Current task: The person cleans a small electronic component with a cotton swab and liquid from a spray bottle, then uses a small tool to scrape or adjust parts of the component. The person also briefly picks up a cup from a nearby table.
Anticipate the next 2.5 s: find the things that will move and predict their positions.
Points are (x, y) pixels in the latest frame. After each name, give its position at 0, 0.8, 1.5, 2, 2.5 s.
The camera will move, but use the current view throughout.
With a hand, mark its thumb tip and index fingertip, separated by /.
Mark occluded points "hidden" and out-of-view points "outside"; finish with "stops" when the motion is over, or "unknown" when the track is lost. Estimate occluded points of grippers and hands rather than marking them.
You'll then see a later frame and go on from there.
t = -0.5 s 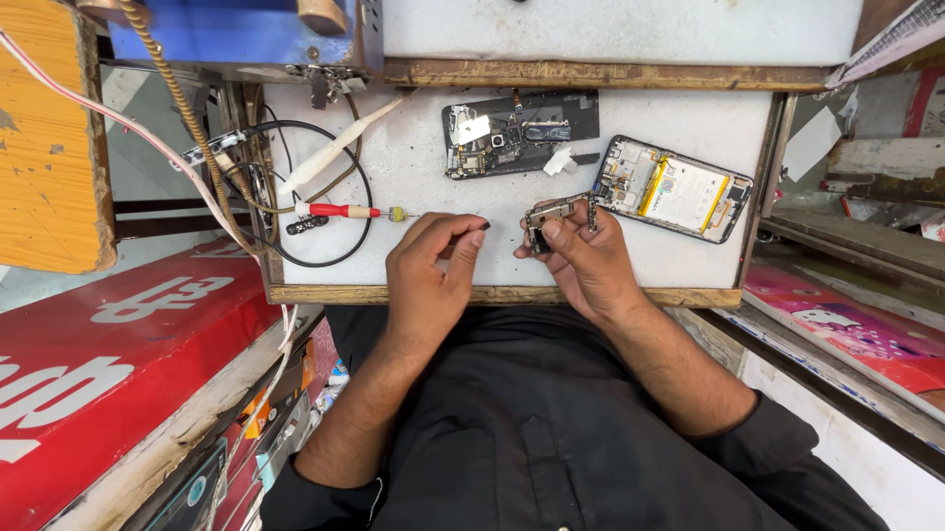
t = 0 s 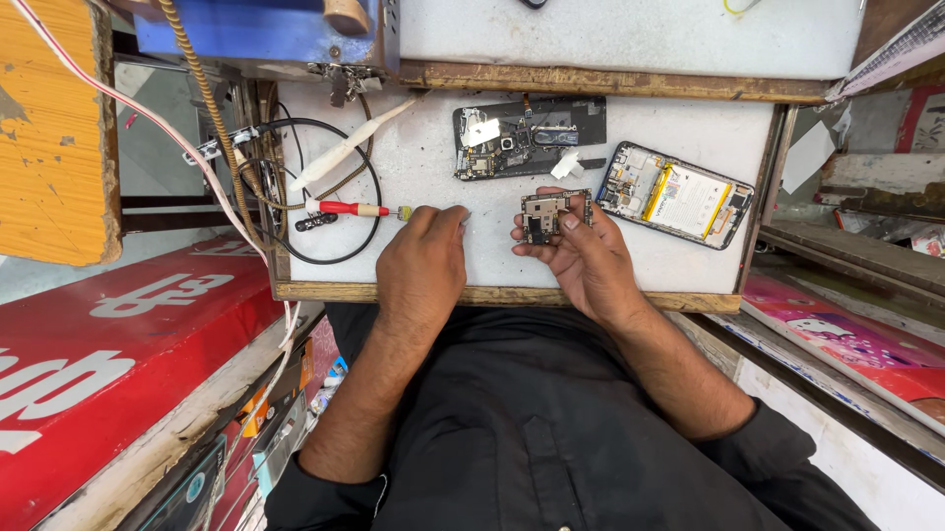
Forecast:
small phone circuit board: (555, 215) (537, 214) (528, 223) (516, 218) (516, 218)
left hand: (460, 230)/(458, 212) (468, 223)/(464, 215) (473, 224)/(468, 216) (468, 228)/(464, 222) (476, 231)/(473, 222)
right hand: (566, 218)/(541, 196) (531, 235)/(545, 177) (528, 244)/(539, 180) (529, 256)/(541, 186) (532, 257)/(534, 209)

